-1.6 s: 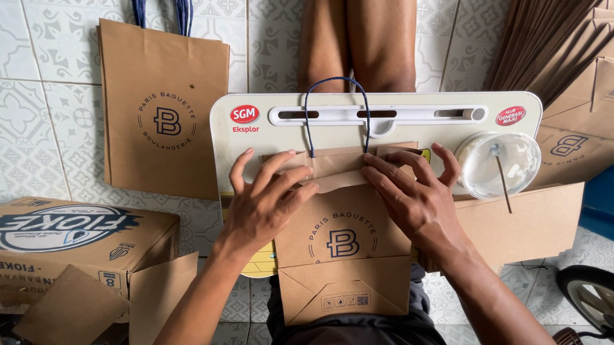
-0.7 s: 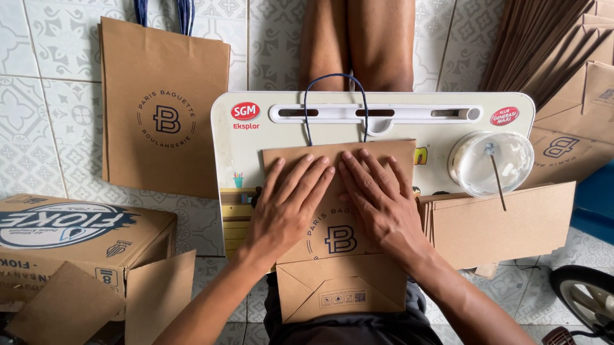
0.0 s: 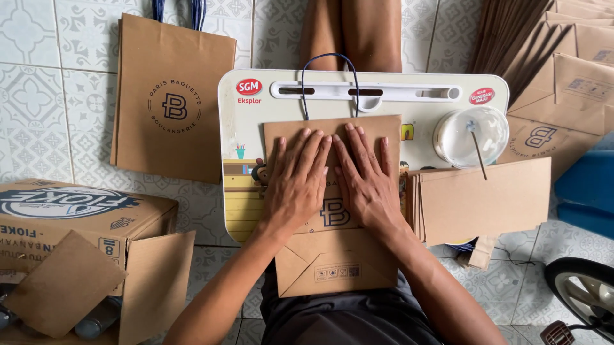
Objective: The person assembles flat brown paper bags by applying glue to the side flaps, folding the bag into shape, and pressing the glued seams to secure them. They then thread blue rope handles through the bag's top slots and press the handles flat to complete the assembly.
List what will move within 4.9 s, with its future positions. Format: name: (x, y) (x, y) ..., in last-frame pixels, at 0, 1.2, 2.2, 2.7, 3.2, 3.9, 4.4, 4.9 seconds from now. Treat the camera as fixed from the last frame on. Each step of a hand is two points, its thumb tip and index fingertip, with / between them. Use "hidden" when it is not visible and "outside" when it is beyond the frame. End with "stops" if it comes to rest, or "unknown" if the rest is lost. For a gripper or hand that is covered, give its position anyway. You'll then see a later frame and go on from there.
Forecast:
left hand: (326, 166)/(332, 137) (329, 171)/(332, 139) (329, 172)/(326, 136) (328, 174)/(334, 138) (328, 172)/(322, 134) (328, 170)/(308, 131) (328, 169)/(299, 131) (350, 180)/(356, 155)
right hand: (334, 168)/(334, 137) (337, 175)/(339, 144) (335, 173)/(355, 133) (335, 172)/(341, 136) (335, 174)/(336, 140) (336, 170)/(354, 133) (335, 170)/(359, 130) (457, 266)/(454, 246)

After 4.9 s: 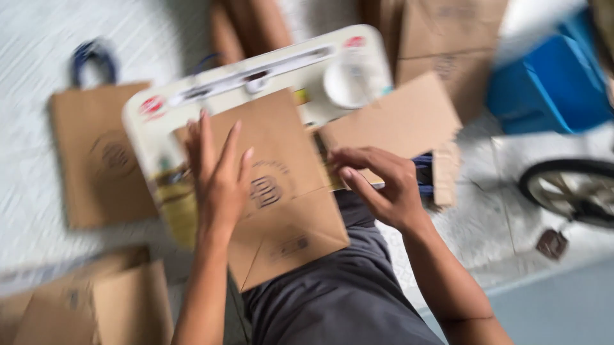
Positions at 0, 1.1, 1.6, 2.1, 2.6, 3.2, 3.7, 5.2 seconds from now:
blue rope handle with paper strip: hidden (493, 147) (401, 138) (277, 141) (284, 143) (287, 146) (288, 146) (292, 165)
thin glue applicator stick: (361, 84) (361, 84) (361, 84) (361, 84) (366, 85) (366, 70) (360, 59) (310, 194)
left hand: (248, 149)/(237, 123) (413, 199)/(422, 192) (405, 213)/(398, 167) (265, 165)/(265, 143) (265, 162)/(274, 152) (267, 164)/(277, 154) (267, 165)/(278, 155) (263, 172)/(277, 151)
right hand: (336, 174)/(329, 159) (485, 168)/(502, 154) (389, 166)/(416, 133) (357, 124)/(376, 99) (380, 99)/(379, 97) (384, 70)/(383, 74) (373, 53)/(378, 56) (325, 204)/(317, 198)

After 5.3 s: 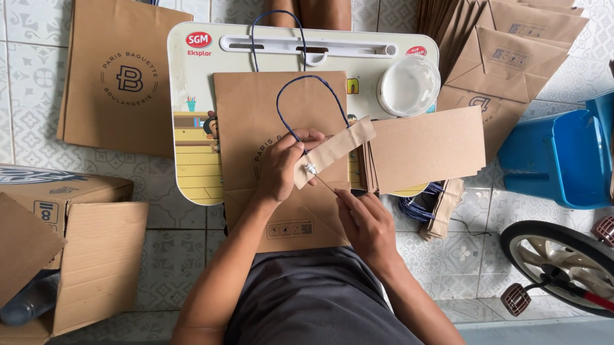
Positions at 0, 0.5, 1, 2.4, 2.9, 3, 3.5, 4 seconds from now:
thin glue applicator stick: (326, 185) (319, 184) (321, 187) (328, 179) (350, 163) (368, 154) (363, 156) (338, 167)
left hand: (302, 147)/(320, 136) (301, 145)/(316, 141) (297, 147)/(309, 151) stops
right hand: (340, 199)/(337, 192) (332, 200)/(327, 195) (335, 203)/(331, 201) (342, 194)/(338, 192) (365, 182)/(363, 180) (379, 171)/(377, 167) (374, 177)/(372, 173) (352, 185)/(348, 182)

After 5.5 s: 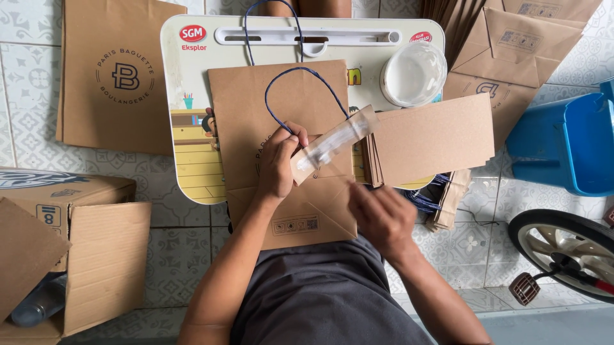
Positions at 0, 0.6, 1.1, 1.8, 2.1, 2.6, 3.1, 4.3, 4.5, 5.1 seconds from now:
blue rope handle with paper strip: (333, 143) (330, 141) (331, 140) (330, 140) (333, 140) (330, 141) (329, 140) (327, 133) (327, 137) (369, 165)
thin glue applicator stick: (339, 172) (369, 142) (362, 142) (359, 151) (333, 172) (369, 141) (357, 146) (424, 88) (418, 96) (411, 91)
left hand: (295, 140)/(306, 145) (294, 139)/(307, 145) (294, 139)/(307, 143) (295, 139)/(306, 144) (295, 139)/(306, 144) (295, 141)/(305, 147) (293, 137)/(302, 145) (284, 138)/(298, 139) (282, 138)/(300, 133) (316, 154)/(341, 127)
right hand: (353, 190)/(350, 188) (383, 159)/(381, 158) (375, 163)/(373, 163) (375, 171)/(373, 170) (350, 189)/(348, 187) (385, 156)/(382, 160) (374, 164)/(373, 168) (434, 102)/(444, 90) (439, 110)/(462, 94) (357, 197)/(352, 154)

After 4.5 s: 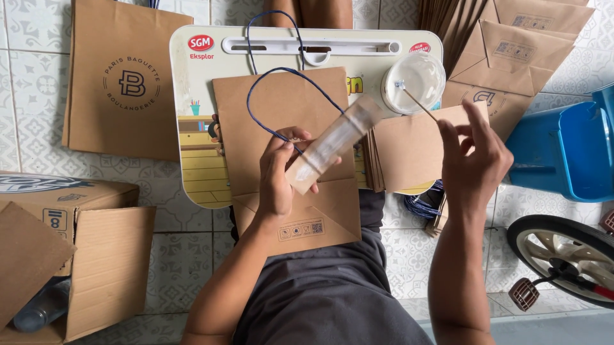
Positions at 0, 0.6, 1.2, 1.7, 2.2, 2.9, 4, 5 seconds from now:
brown Paris Baguette paper bag: (287, 161) (287, 161) (285, 163) (306, 189) (265, 147) (286, 140) (293, 145) (279, 114)
blue rope handle with paper strip: (334, 144) (375, 171) (433, 170) (475, 169) (475, 102) (445, 93) outside outside
left hand: (290, 145)/(307, 139) (324, 160)/(347, 134) (259, 257)/(307, 227) (245, 280)/(273, 257) (243, 232)/(239, 206) (325, 143)/(329, 99) (269, 92)/(257, 74) (247, 84)/(261, 74)
right hand: (441, 119)/(463, 104) (362, 202)/(358, 160) (418, 194)/(417, 157) (450, 189)/(456, 149) (448, 133)/(450, 98) (424, 119)/(422, 92) (362, 13)/outside outside

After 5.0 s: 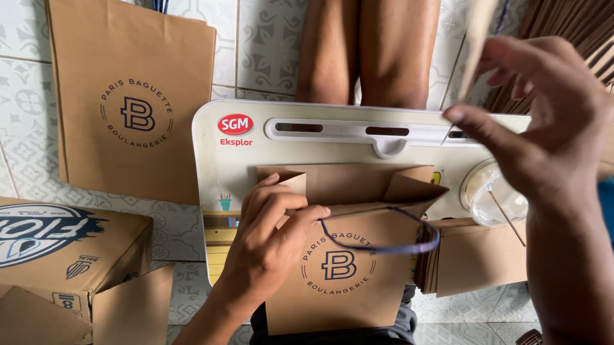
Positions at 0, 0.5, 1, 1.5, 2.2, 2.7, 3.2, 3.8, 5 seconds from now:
brown Paris Baguette paper bag: (338, 251) (329, 251) (326, 249) (325, 247) (321, 230) (323, 214) (324, 204) (324, 204) (324, 197)
blue rope handle with paper strip: (475, 48) (346, 155) (361, 163) (344, 172) (338, 160) (341, 154) (343, 156) stops
left hand: (300, 206)/(322, 207) (305, 214)/(316, 221) (306, 211)/(316, 219) (308, 196)/(296, 191) (307, 181)/(298, 166) (310, 169)/(301, 156) (297, 170)/(302, 164) (287, 170)/(299, 169) (289, 169)/(299, 166)
right hand: (445, 116)/(477, 45) (352, 179)/(361, 136) (367, 176)/(373, 148) (351, 181)/(347, 152) (396, 151)/(385, 140) (378, 154)/(396, 130) (376, 169)/(389, 163) (379, 182)/(390, 169) (377, 180)/(382, 162)

